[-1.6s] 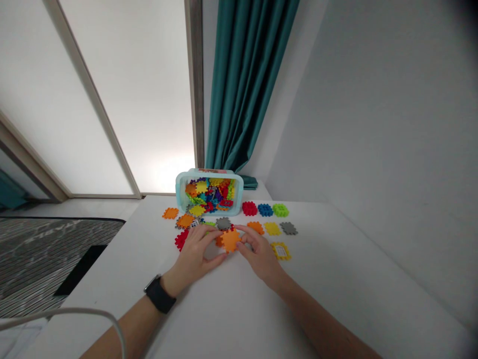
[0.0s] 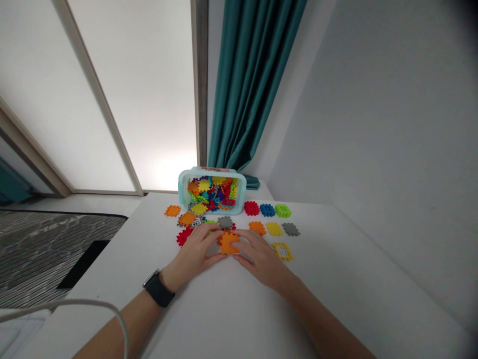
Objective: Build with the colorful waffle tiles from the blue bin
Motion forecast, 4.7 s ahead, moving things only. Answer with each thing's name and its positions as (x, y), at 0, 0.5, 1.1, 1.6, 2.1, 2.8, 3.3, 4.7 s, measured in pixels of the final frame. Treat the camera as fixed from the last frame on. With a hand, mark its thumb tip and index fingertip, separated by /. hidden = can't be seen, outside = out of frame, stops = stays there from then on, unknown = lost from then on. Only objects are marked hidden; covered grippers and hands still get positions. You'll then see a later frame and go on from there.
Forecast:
orange square waffle tile: (229, 243) (228, 243) (229, 243) (230, 243) (231, 246) (231, 244) (232, 244) (259, 227)
left hand: (226, 255)/(227, 235) (224, 250)/(226, 249) (225, 254)/(229, 247) (224, 256)/(227, 250) (226, 260)/(228, 254) (227, 258)/(224, 253) (231, 257)/(227, 249) (251, 232)/(255, 226)
right hand: (236, 255)/(228, 249) (239, 257)/(228, 250) (241, 253)/(231, 248) (237, 256)/(231, 246) (239, 258)/(232, 251) (239, 256)/(234, 252) (241, 254)/(235, 248) (265, 234)/(262, 228)

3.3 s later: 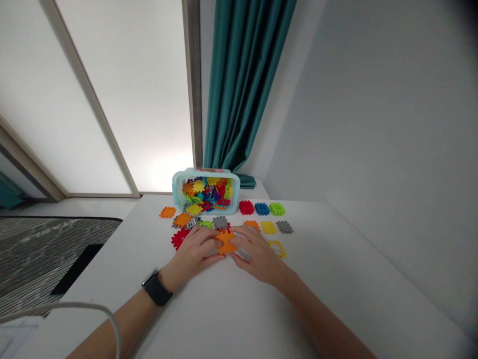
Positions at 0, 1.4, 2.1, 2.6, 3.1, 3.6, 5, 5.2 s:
orange square waffle tile: (226, 243) (253, 226) stops
left hand: (224, 256)/(221, 248) (245, 231)/(249, 225) (246, 231)/(249, 227) (244, 231)/(248, 227) (244, 231)/(248, 227) (244, 231)/(248, 227) (243, 228)/(246, 224) (235, 225)/(238, 224)
right hand: (235, 253)/(229, 247) (259, 232)/(256, 226) (262, 234)/(255, 229) (259, 232)/(255, 230) (259, 233)/(256, 230) (259, 233)/(256, 230) (263, 231)/(258, 226) (257, 233)/(252, 229)

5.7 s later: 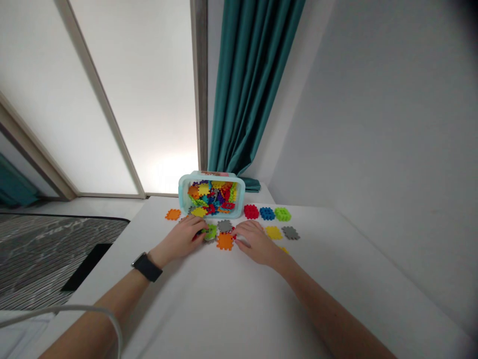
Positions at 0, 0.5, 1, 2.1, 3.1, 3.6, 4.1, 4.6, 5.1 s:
lime green window tile: (210, 232) (210, 232) (210, 232) (206, 238) (201, 240) (204, 236) stops
left hand: (205, 234)/(208, 234) (192, 240)/(196, 239) (195, 244)/(200, 233) (197, 238)/(200, 237) (195, 233)/(199, 231) (199, 246)/(199, 228) (201, 247)/(200, 230) (200, 245)/(199, 228) (198, 245)/(198, 227)
right hand: (237, 241)/(232, 240) (216, 242)/(211, 242) (215, 243)/(208, 242) (214, 241)/(209, 238) (210, 247)/(203, 241) (213, 244)/(206, 239) (210, 247)/(206, 230) (212, 246)/(207, 232) (212, 244)/(208, 240)

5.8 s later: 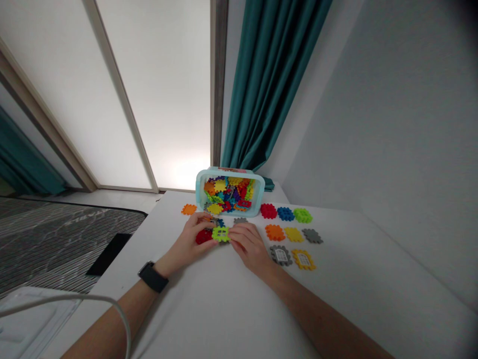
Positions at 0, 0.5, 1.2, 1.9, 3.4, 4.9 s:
lime green window tile: (221, 234) (222, 237) (221, 235) (222, 237) (220, 235) (297, 224)
left hand: (216, 240)/(217, 230) (214, 229)/(214, 238) (212, 228)/(211, 240) (213, 231)/(215, 236) (215, 244)/(215, 227) (289, 232)/(291, 217)
right hand: (232, 242)/(226, 240) (230, 234)/(227, 233) (230, 237)/(227, 227) (230, 238)/(225, 231) (226, 245)/(221, 235) (302, 232)/(298, 224)

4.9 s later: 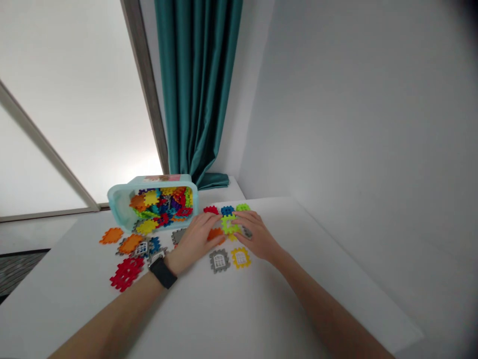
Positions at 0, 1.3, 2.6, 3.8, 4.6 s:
lime green window tile: (231, 225) (245, 210) stops
left hand: (223, 236)/(224, 220) (244, 216)/(242, 208) (243, 218)/(244, 201) stops
right hand: (236, 233)/(232, 225) (249, 213)/(246, 207) (251, 216)/(247, 210) (254, 213)/(250, 211) (256, 212)/(252, 208)

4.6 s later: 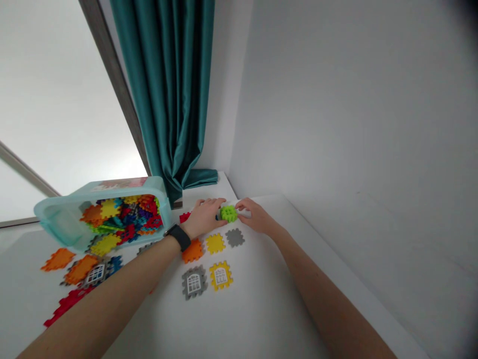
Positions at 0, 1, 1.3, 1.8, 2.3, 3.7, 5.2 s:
left hand: (227, 222)/(226, 203) (182, 248)/(191, 241) (139, 264)/(149, 258) (62, 287)/(82, 273) (66, 297)/(83, 277) (80, 298)/(86, 277) (79, 299)/(81, 279)
right hand: (240, 216)/(236, 211) (212, 240)/(203, 236) (186, 251)/(175, 251) (134, 272)/(123, 273) (108, 295)/(92, 282) (110, 297)/(92, 287) (109, 293)/(94, 285)

